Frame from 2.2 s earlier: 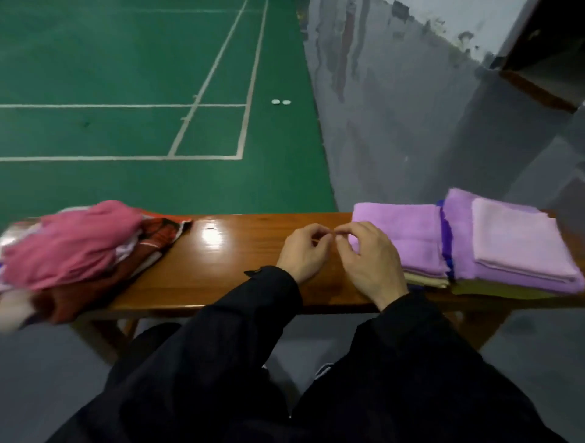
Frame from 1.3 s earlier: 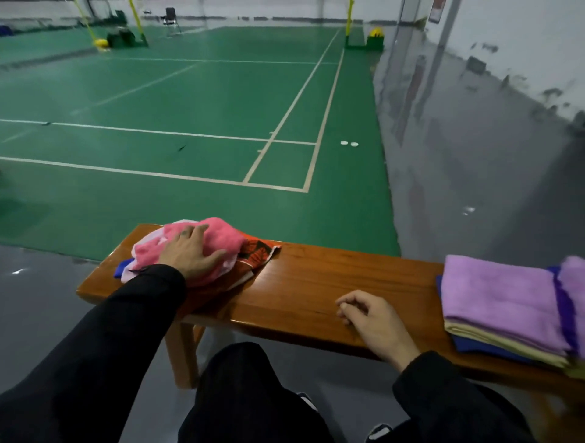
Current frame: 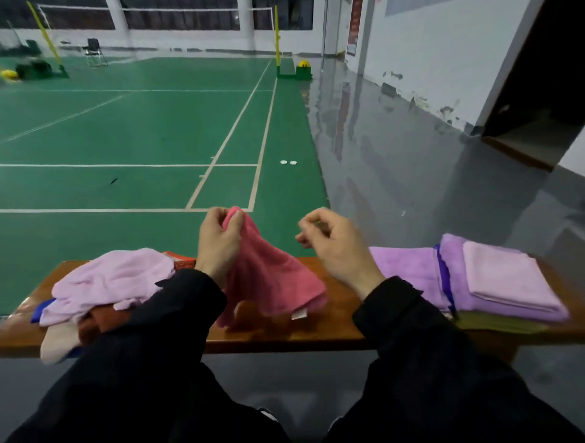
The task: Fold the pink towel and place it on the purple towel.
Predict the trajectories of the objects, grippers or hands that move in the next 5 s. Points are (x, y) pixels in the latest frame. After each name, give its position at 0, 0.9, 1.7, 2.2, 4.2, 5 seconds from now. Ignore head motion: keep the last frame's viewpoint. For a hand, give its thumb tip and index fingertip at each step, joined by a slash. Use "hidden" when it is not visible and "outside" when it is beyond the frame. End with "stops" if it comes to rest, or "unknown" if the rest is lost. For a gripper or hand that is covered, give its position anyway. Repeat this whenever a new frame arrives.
coral pink towel: (265, 272) (270, 268) (273, 314) (271, 289) (282, 241) (294, 270)
left hand: (241, 211)/(241, 218) (266, 251)/(247, 235) (273, 260)/(269, 262) (301, 306)/(282, 307) (261, 192)/(280, 197) (277, 230)/(301, 235)
right hand: (302, 221)/(301, 229) (295, 238)/(292, 235) (274, 283)/(275, 268) (285, 273)/(293, 259) (291, 237)/(282, 243) (308, 211)/(292, 228)

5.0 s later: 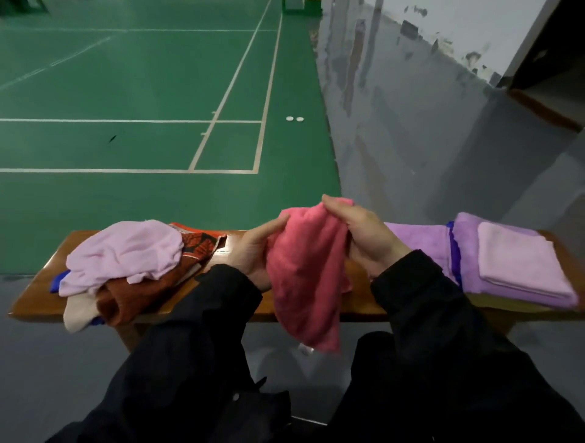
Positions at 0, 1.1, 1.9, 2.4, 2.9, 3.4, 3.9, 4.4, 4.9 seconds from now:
coral pink towel: (308, 271) (317, 230) (307, 248) (292, 214) (278, 200) (293, 191) (296, 287) (291, 285) (281, 238)
left hand: (288, 215)/(312, 218) (300, 251)/(323, 248) (229, 218)/(243, 220) (206, 157)/(212, 150) (193, 132)/(195, 134) (188, 228)/(187, 223) (229, 354)/(231, 364) (214, 340)/(207, 356) (141, 173)/(143, 165)
right hand: (321, 196)/(303, 213) (366, 176)/(367, 176) (389, 157)/(374, 172) (396, 108)/(398, 115) (362, 103)/(366, 114) (416, 175)/(410, 175) (380, 338)/(378, 340) (380, 367)/(364, 345) (414, 165)/(424, 165)

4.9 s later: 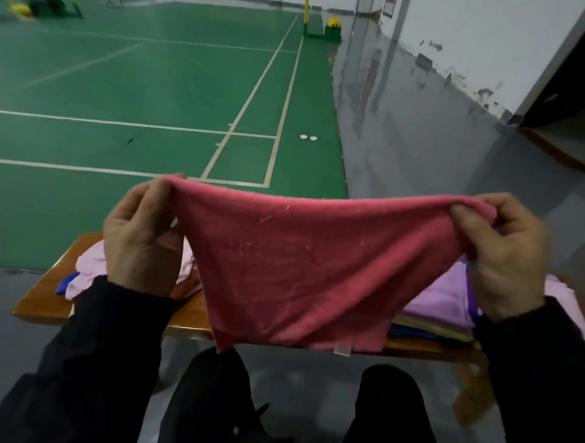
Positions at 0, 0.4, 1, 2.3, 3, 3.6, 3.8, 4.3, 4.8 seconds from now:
coral pink towel: (311, 267) (315, 268) (300, 295) (302, 296) (301, 298) (302, 293) (302, 293) (299, 274) (296, 291)
left hand: (176, 188)/(180, 182) (240, 181)/(226, 165) (255, 307)/(237, 286) (226, 356)/(246, 321) (256, 336)/(252, 331) (245, 295)/(256, 307) (250, 291)/(262, 305) (237, 197)/(244, 211) (227, 281)/(233, 279)
right hand: (450, 205)/(462, 207) (392, 163)/(399, 165) (335, 324)/(345, 293) (363, 362)/(343, 332) (357, 356)/(348, 338) (299, 366)/(311, 314) (273, 336)/(298, 279) (368, 226)/(361, 216) (363, 298)/(344, 281)

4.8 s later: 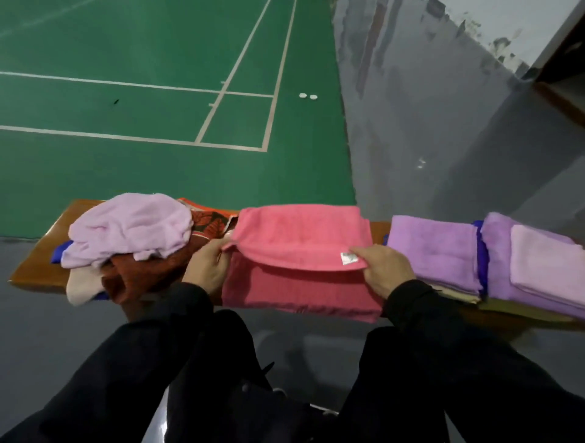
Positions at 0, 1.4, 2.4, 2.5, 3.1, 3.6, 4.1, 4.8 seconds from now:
coral pink towel: (300, 258) (300, 261) (299, 232) (299, 234) (304, 228) (294, 249) stops
left hand: (228, 249)/(234, 247) (242, 258)/(235, 262) (213, 220)/(220, 201) (208, 206)/(215, 197) (210, 175)/(198, 163) (241, 270)/(241, 263) (242, 260)/(242, 258) (244, 254)/(238, 260)
right hand: (369, 264)/(349, 248) (354, 266)/(371, 253) (381, 211)/(376, 209) (392, 207)/(391, 203) (397, 164)/(402, 171) (343, 275)/(337, 260) (338, 266)/(340, 262) (339, 261)/(343, 261)

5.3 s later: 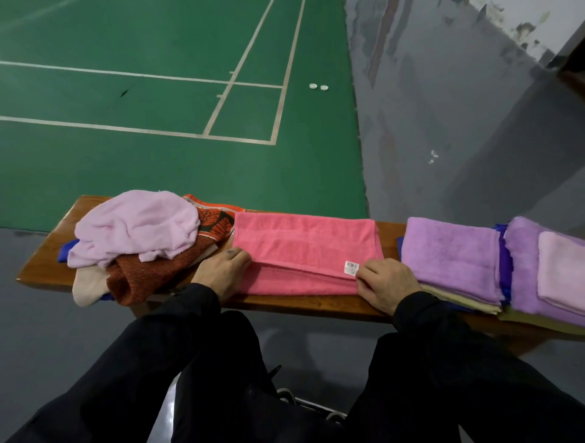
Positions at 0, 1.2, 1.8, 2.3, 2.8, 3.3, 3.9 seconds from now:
left hand: (247, 263)/(243, 265) (244, 257)/(245, 251) (233, 289)/(236, 278) (277, 269)/(276, 249) (304, 272)/(290, 242) (284, 256)/(262, 235) (249, 254)/(230, 247)
right hand: (360, 277)/(366, 278) (365, 261)/(366, 258) (370, 283)/(369, 279) (339, 264)/(335, 253) (316, 250)/(323, 226) (327, 252)/(337, 229) (334, 264)/(339, 244)

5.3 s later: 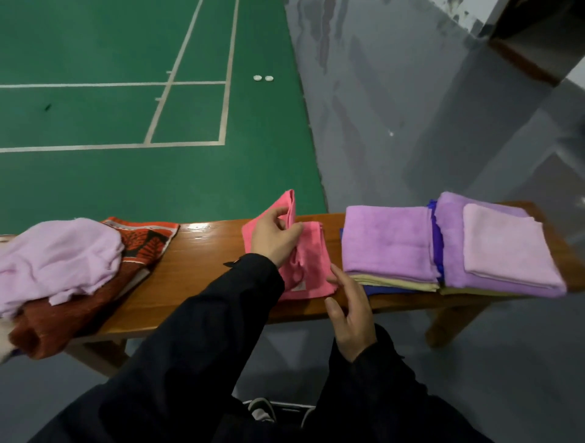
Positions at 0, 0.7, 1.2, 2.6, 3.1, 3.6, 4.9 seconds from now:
coral pink towel: (294, 256) (289, 253) (287, 254) (335, 231) (370, 233) (381, 239) (408, 208)
left hand: (300, 224)/(289, 206) (291, 301)/(285, 283) (278, 288)/(280, 283) (346, 194)/(343, 206) (348, 225)/(352, 220) (362, 244)/(352, 206) (394, 189)/(381, 170)
right hand: (330, 292)/(332, 266) (326, 289)/(317, 267) (324, 283)/(319, 275) unknown

